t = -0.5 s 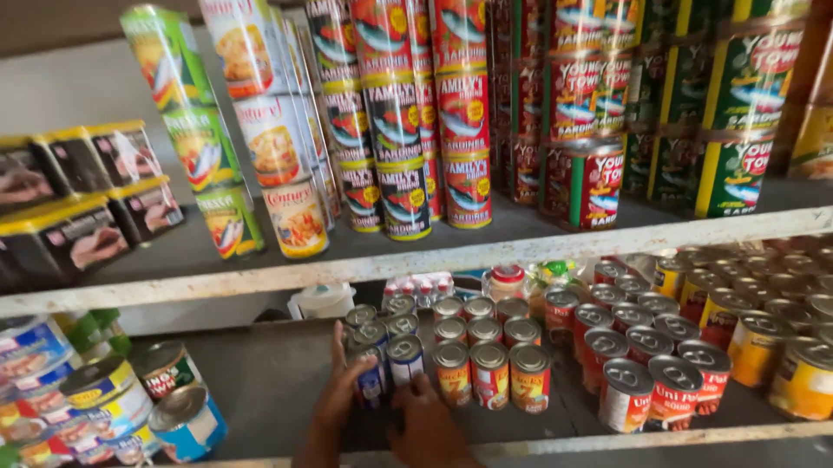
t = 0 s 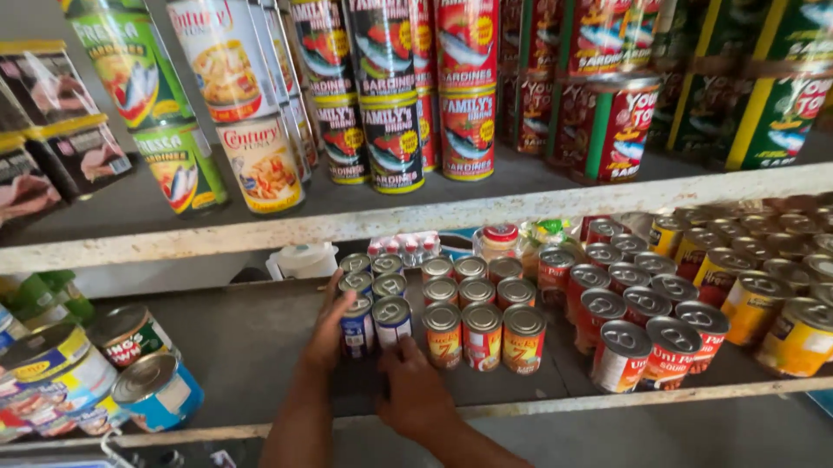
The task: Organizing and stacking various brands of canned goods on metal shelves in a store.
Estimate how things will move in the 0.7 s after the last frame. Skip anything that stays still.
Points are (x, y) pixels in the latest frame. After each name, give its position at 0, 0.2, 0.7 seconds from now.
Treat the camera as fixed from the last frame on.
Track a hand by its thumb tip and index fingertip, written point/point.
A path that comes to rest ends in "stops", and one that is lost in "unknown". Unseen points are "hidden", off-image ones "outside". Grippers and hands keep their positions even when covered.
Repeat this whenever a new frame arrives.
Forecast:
right hand: (379, 394)/(381, 368) (380, 394)/(381, 367) (381, 396)/(385, 348)

